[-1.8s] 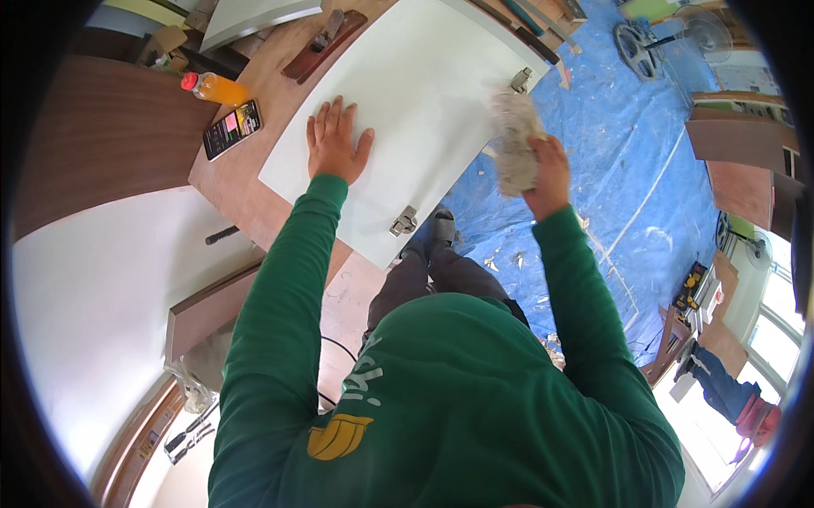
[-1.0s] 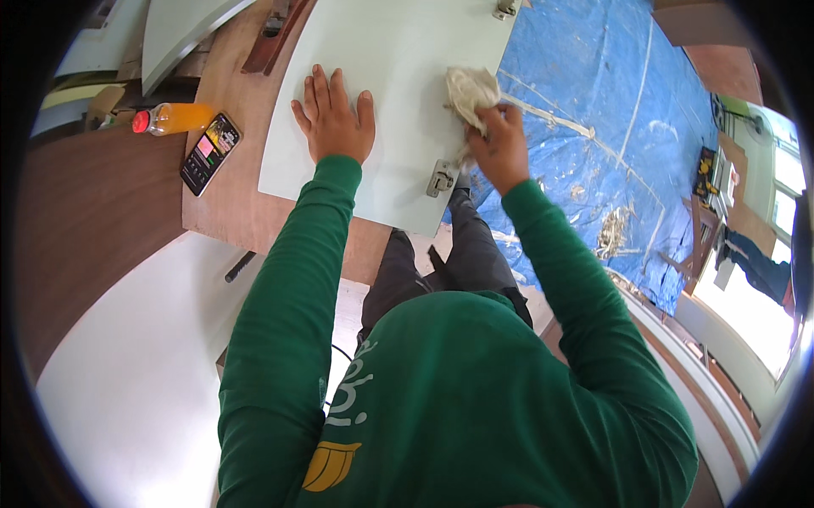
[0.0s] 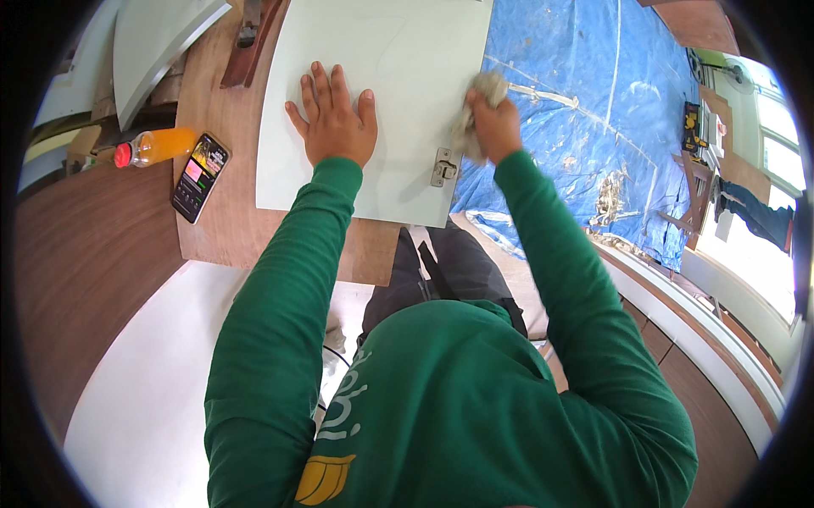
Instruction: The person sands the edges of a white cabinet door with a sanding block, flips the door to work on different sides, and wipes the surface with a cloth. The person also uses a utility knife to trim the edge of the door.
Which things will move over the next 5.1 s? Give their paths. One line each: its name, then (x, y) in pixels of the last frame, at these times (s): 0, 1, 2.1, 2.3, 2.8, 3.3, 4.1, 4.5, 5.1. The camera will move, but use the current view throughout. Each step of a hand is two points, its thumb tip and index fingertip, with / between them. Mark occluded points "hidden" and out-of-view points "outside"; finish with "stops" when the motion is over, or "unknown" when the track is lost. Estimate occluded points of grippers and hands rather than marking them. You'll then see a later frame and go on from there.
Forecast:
crumpled beige cloth rag: (480, 109) (477, 107) (468, 155) (484, 72) (473, 113) (460, 176) (477, 110) (480, 112) (465, 152)
right hand: (465, 98)/(466, 103) (468, 96)/(470, 102) (458, 126)/(459, 124) (480, 49)/(479, 54) (467, 89)/(468, 91) (455, 143)/(459, 144) (470, 95)/(473, 106) (470, 95)/(469, 105) (457, 127)/(460, 137)

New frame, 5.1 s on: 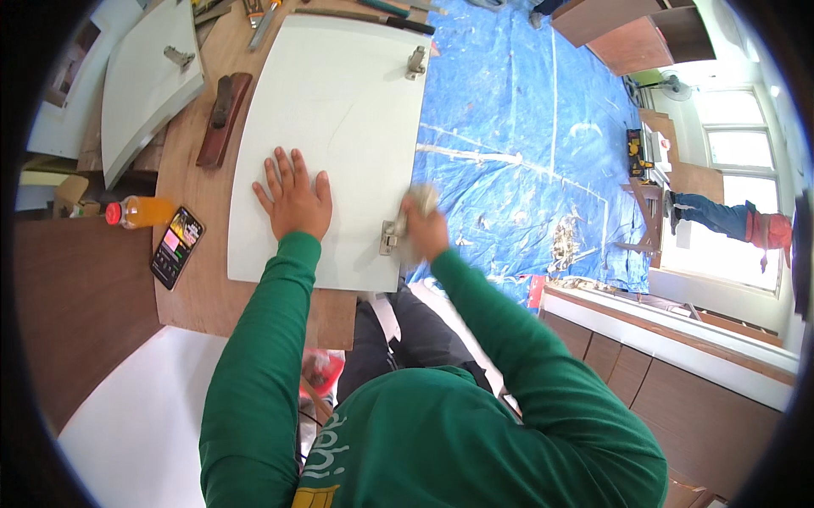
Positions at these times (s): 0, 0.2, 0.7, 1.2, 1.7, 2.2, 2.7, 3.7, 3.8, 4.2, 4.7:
crumpled beige cloth rag: (413, 222) (401, 283) (404, 295) (406, 287) (405, 269) (402, 287) (397, 311) (424, 115) (427, 97) (429, 67) (434, 68)
right hand: (404, 200)/(408, 209) (398, 259)/(396, 261) (396, 278)/(396, 287) (396, 271)/(394, 268) (399, 249)/(399, 251) (400, 258)/(396, 260) (393, 289)/(391, 295) (423, 92)/(421, 96) (425, 76)/(422, 81) (429, 44)/(427, 58) (431, 44)/(425, 61)

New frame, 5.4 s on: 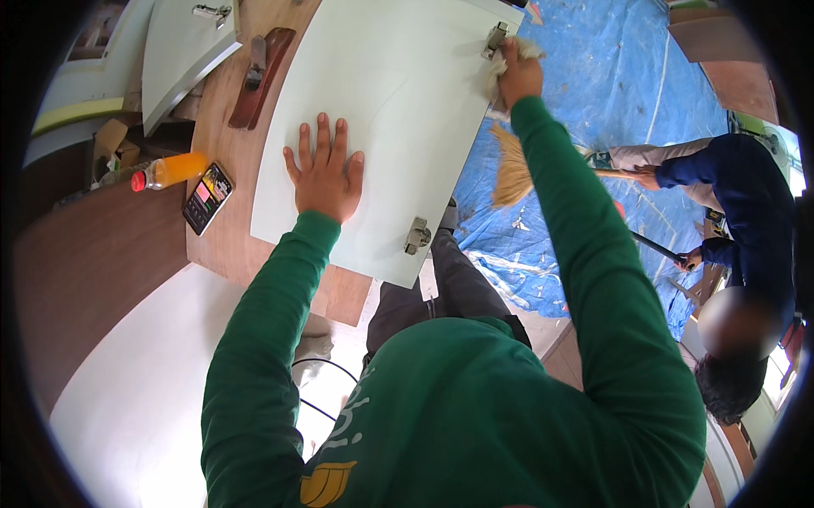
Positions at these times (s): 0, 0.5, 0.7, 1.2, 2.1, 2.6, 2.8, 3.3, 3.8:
crumpled beige cloth rag: (507, 71) (470, 213) (483, 127) (492, 85) (471, 155) (473, 110) (440, 64) (295, 7) (260, 2)
right hand: (498, 43)/(494, 68) (456, 191)/(461, 184) (471, 137)/(488, 116) (491, 64)/(495, 51) (466, 155)/(473, 152) (480, 90)/(468, 82) (444, 43)/(432, 38) outside outside

